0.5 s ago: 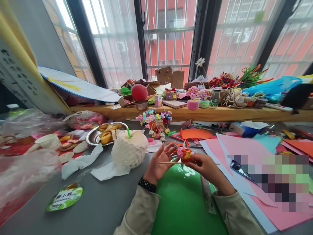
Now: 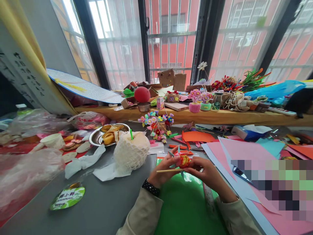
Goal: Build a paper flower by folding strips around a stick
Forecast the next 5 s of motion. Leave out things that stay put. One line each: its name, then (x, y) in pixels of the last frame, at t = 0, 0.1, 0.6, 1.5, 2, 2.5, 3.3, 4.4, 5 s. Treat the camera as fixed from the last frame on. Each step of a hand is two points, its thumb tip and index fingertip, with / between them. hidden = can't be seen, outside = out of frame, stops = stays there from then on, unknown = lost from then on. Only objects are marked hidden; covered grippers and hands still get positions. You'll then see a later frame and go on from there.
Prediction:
thin wooden stick: (179, 170) (180, 169) (185, 166) (184, 163) (185, 164) (198, 164) (196, 173) (199, 174) (195, 172)
left hand: (179, 158)/(179, 146) (178, 157)/(178, 146) (177, 155)/(177, 146) (176, 154)/(178, 146) (177, 156)/(177, 145) (175, 153)/(181, 151) (181, 160)/(186, 157) (184, 162)/(183, 147) (187, 170)/(186, 152)
right hand: (185, 170)/(190, 174) (185, 169)/(190, 172) (184, 167)/(189, 168) (184, 164)/(188, 166) (182, 164)/(188, 166) (188, 165)/(191, 150) (187, 167)/(186, 153) (190, 164)/(190, 148) (189, 166)/(187, 153)

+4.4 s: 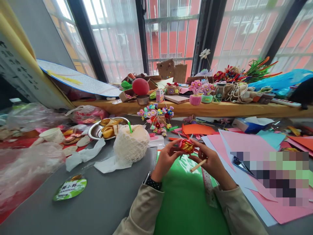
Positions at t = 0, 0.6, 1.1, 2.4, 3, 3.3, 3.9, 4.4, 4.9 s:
red and yellow paper flower: (186, 146) (186, 152) (187, 152) (185, 151) (184, 150) (186, 147) (187, 149) (185, 152) (186, 155)
thin wooden stick: (199, 165) (194, 163) (196, 162) (186, 166) (188, 166) (188, 159) (189, 156) (192, 154) (188, 158)
left hand: (184, 154)/(182, 140) (187, 161)/(185, 144) (186, 158)/(185, 145) (186, 162)/(185, 144) (187, 159)/(183, 143) (185, 154)/(177, 137) (187, 155)/(183, 144) (184, 153)/(178, 140) (182, 151)/(185, 148)
right hand: (190, 156)/(190, 140) (189, 157)/(187, 145) (190, 157)/(187, 148) (188, 156)/(186, 149) (188, 155)/(187, 147) (190, 152)/(190, 143) (189, 151)/(190, 150) (189, 152)/(188, 162) (186, 155)/(189, 167)

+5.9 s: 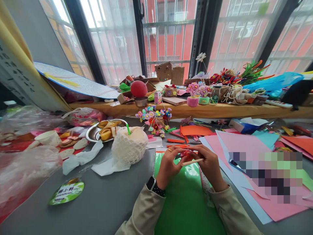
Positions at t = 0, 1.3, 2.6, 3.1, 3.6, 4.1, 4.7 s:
red and yellow paper flower: (188, 156) (187, 157) (187, 173) (185, 175) (184, 176) (185, 175) (184, 173)
thin wooden stick: (193, 161) (190, 170) (196, 158) (189, 159) (185, 159) (184, 159) (182, 159)
left hand: (187, 157)/(188, 152) (183, 156)/(186, 154) (188, 163)/(187, 160) (188, 164)/(185, 163) (187, 165)/(182, 164) (186, 165)/(181, 164) (185, 163)/(180, 162)
right hand: (191, 153)/(188, 150) (189, 155)/(186, 152) (188, 160)/(190, 161) (186, 163)/(188, 165) stops

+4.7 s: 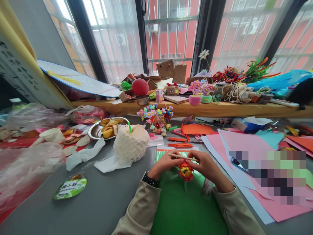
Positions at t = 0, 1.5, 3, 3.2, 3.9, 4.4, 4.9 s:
red and yellow paper flower: (185, 171) (184, 159) (186, 155) (185, 153) stops
thin wooden stick: (183, 157) (185, 151) (192, 151) (193, 147) (198, 142) (193, 144) (205, 146)
left hand: (187, 162)/(181, 160) (191, 163)/(188, 154) (191, 163)/(187, 151) (189, 157)/(181, 140) (190, 158)/(182, 142) (189, 158)/(183, 143) (190, 158)/(185, 144)
right hand: (187, 161)/(189, 163) (191, 155)/(187, 153) (192, 152)/(188, 149) (194, 151)/(189, 146) (195, 148)/(188, 142) (191, 150)/(184, 144) (196, 152)/(189, 145)

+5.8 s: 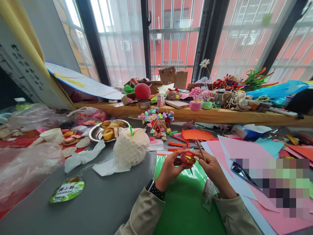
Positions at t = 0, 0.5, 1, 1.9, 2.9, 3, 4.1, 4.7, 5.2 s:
red and yellow paper flower: (188, 159) (186, 156) (188, 156) (181, 151) (184, 155) stops
thin wooden stick: (201, 151) (202, 150) (199, 144) (183, 156) (180, 159) (182, 160) (190, 162) (205, 166) (206, 166)
left hand: (191, 168)/(188, 152) (190, 165)/(186, 150) (188, 163)/(186, 150) (183, 157)/(176, 145) (188, 164)/(183, 148) (189, 164)/(184, 149) (186, 159)/(183, 152) (184, 162)/(188, 160) (183, 163)/(184, 161)
right hand: (199, 159)/(188, 153) (198, 159)/(188, 152) (197, 153)/(194, 149) (191, 160)/(187, 159) (190, 163)/(190, 162) (190, 163)/(191, 163) (187, 161)/(190, 165) (188, 161)/(187, 165) (188, 162)/(186, 164)

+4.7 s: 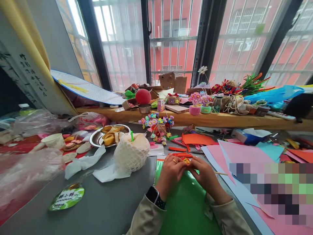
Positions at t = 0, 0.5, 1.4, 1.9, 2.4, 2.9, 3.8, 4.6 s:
thin wooden stick: (205, 172) (206, 171) (213, 178) (214, 182) (183, 165) (180, 173) (179, 174) (179, 166)
left hand: (185, 168)/(189, 166) (183, 168)/(184, 167) (181, 169)/(184, 171) (181, 170)/(184, 171) (161, 149)/(166, 148) (179, 158)/(178, 149) (179, 159)/(179, 149) (176, 155)/(174, 147)
right hand: (189, 167)/(188, 170) (188, 167)/(187, 170) (186, 168)/(189, 171) (185, 170)/(190, 177) (188, 166)/(195, 172) (185, 172)/(193, 177) (183, 174)/(193, 177) (186, 167)/(192, 173)

